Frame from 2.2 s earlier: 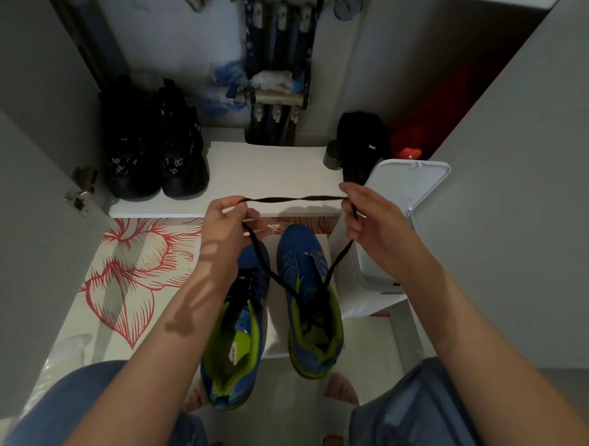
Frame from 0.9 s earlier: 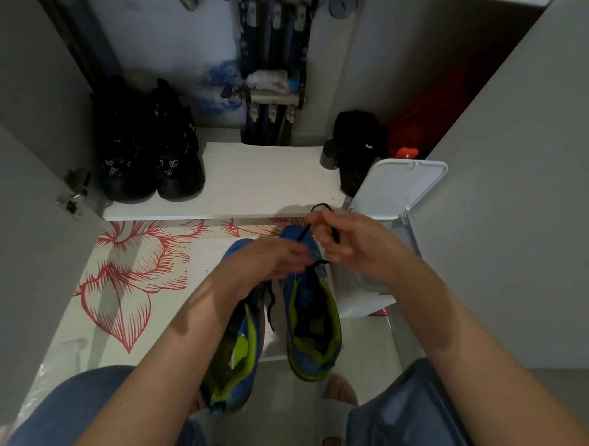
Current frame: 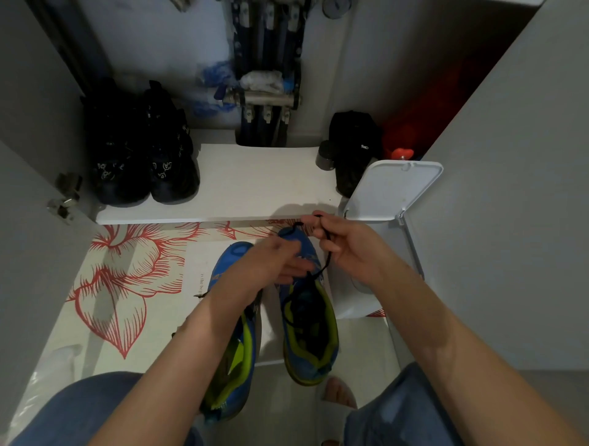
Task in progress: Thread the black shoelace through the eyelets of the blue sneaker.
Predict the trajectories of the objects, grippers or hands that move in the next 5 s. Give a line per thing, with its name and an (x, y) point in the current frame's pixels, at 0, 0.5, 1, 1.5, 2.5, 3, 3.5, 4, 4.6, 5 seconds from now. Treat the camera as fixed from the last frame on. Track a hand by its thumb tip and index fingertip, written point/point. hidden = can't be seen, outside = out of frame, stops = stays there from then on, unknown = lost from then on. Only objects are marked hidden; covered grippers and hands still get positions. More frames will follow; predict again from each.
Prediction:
black shoelace: (324, 263) (290, 262) (312, 236) (325, 264) (322, 273) (316, 270) hidden hidden hidden (304, 298)
left hand: (302, 240)/(306, 250) (291, 223)/(308, 232) (300, 239)/(309, 248) (305, 265)/(297, 258) (305, 269)/(306, 255) (288, 279)/(284, 250) (292, 274)/(281, 254) (291, 273)/(276, 258) (292, 271)/(279, 262) (282, 266)/(281, 256)
right hand: (319, 222)/(310, 217) (311, 225)/(300, 248) (318, 207)/(304, 207) (322, 244)/(319, 245) (312, 255)/(319, 258) (302, 244)/(304, 245) (305, 253)/(298, 240) (306, 253)/(297, 237) (281, 243)/(278, 243) (286, 257)/(283, 248)

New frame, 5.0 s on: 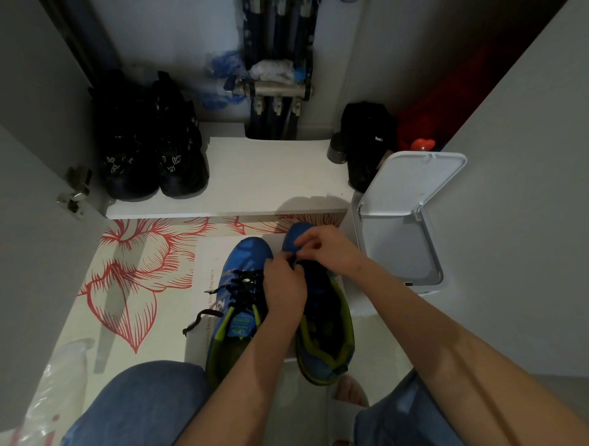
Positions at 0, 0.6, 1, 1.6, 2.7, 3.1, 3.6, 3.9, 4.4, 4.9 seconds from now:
black shoelace: (318, 296) hidden hidden hidden (291, 314) (297, 252) (301, 260) (301, 259) (294, 251) (304, 252)
left hand: (295, 262)/(293, 252) (294, 262)/(296, 258) (296, 262)/(293, 254) (298, 262)/(294, 250) (267, 223)/(275, 226) (248, 244)/(257, 234) (284, 255)/(272, 262) (264, 252)/(263, 255) (265, 241)/(260, 230) (284, 247)/(286, 245)
right hand: (298, 253)/(295, 244) (311, 252)/(306, 241) (308, 256)/(306, 240) (306, 251)/(313, 230) (285, 259)/(284, 251) (311, 267)/(313, 245) (311, 270)/(320, 268) (312, 259)/(318, 265) (322, 263)/(329, 270) (320, 265)/(326, 266)

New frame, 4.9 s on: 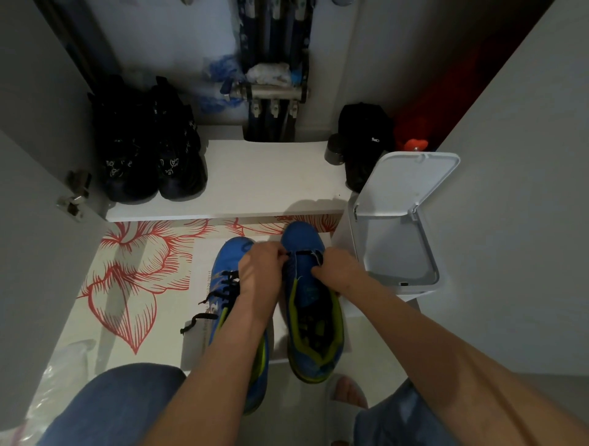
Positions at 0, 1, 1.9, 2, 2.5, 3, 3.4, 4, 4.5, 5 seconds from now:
black shoelace: (300, 253) (296, 255) (295, 252) (294, 252) (273, 246) (270, 239) (279, 230) (289, 242) (277, 250) (274, 249)
left hand: (280, 248)/(282, 246) (261, 243)/(265, 252) (273, 248)/(274, 246) (260, 243)/(264, 240) (236, 220)/(236, 212) (238, 204)/(238, 194) (258, 223)/(254, 214) (273, 249)/(265, 251) (250, 246)/(267, 253) (230, 241)/(244, 242)
right hand: (315, 266)/(322, 267) (312, 265)/(319, 282) (308, 276)/(313, 267) (312, 280)/(317, 270) (312, 281)/(318, 277) (314, 274)/(320, 279) (297, 257)/(310, 269) (324, 230)/(322, 242) (307, 252)/(321, 236) (308, 254)/(317, 248)

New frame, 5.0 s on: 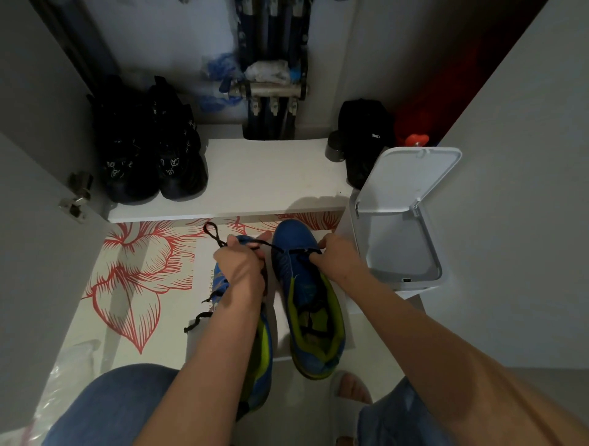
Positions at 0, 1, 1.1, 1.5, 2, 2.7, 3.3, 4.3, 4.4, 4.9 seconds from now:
black shoelace: (276, 247) (276, 238) (284, 250) (304, 250) (279, 251) (277, 219) (272, 244) (297, 244) (294, 243) (303, 252)
left hand: (232, 240)/(246, 241) (259, 216)/(258, 201) (257, 213)/(257, 199) (261, 218)/(263, 211) (253, 210)/(262, 222) (239, 218)/(246, 222) (242, 202)/(252, 200) (280, 202)/(272, 195) (270, 199)/(280, 204) (293, 240)/(296, 242)
right hand: (310, 252)/(319, 245) (303, 258)/(309, 256) (313, 230)/(313, 240) (336, 227)/(336, 213) (280, 225)/(274, 238) (306, 197)/(294, 202) (289, 222)/(279, 228) (283, 214)/(281, 208) (285, 213)/(283, 210) (300, 261)/(323, 265)

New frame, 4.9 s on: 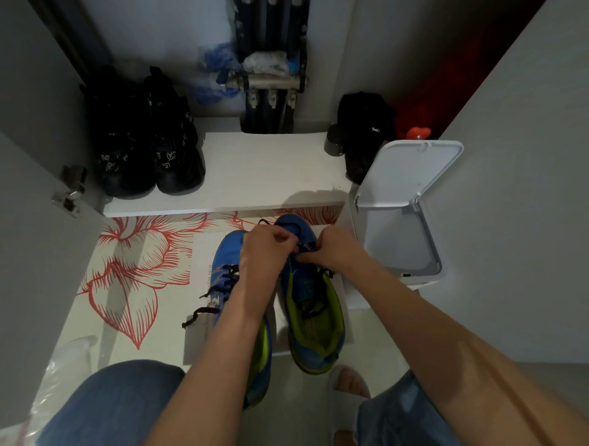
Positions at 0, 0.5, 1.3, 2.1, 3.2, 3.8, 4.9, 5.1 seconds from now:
black shoelace: (302, 246) (289, 231) (290, 232) (289, 233) (317, 240) (332, 216) (329, 257) (336, 265)
left hand: (292, 234)/(295, 237) (302, 242)/(303, 240) (296, 244)/(300, 247) (298, 247)/(301, 249) (292, 256)/(259, 245) (286, 259)/(272, 270) (282, 258)/(276, 243) (284, 257)/(277, 241)
right hand: (300, 256)/(322, 260) (317, 253)/(318, 254) (317, 254)/(315, 249) (320, 253)/(317, 253) (358, 198)/(350, 199) (405, 136)/(402, 134) (342, 267)/(347, 272) (342, 255)/(348, 254)

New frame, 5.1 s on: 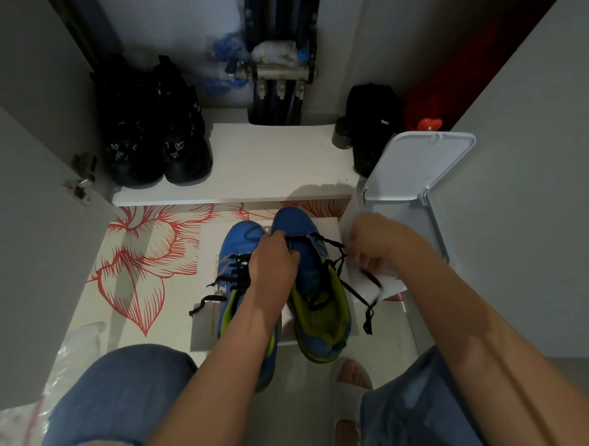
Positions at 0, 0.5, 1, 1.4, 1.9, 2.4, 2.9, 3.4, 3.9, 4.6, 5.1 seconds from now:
black shoelace: (342, 257) (330, 250) (331, 234) (330, 218) (301, 161) (287, 216) (308, 201) (329, 245) (297, 221) stops
left hand: (291, 248)/(284, 233) (288, 249)/(285, 243) (291, 246)/(287, 229) (328, 205)/(343, 216) (269, 169)/(287, 165) (276, 176)/(287, 171) (300, 214)/(306, 216) (301, 217)/(273, 201) (301, 254)/(284, 263) (290, 252)/(294, 255) (287, 247)/(288, 252)
right hand: (349, 247)/(354, 246) (339, 241)/(338, 247) (324, 202)/(323, 185) (321, 173)/(315, 152) (344, 184)/(348, 179) (280, 239)/(278, 245) (317, 184)/(310, 188) (302, 233)/(287, 222) (302, 236)/(302, 233) (300, 242)/(293, 242) (293, 243)/(289, 243)

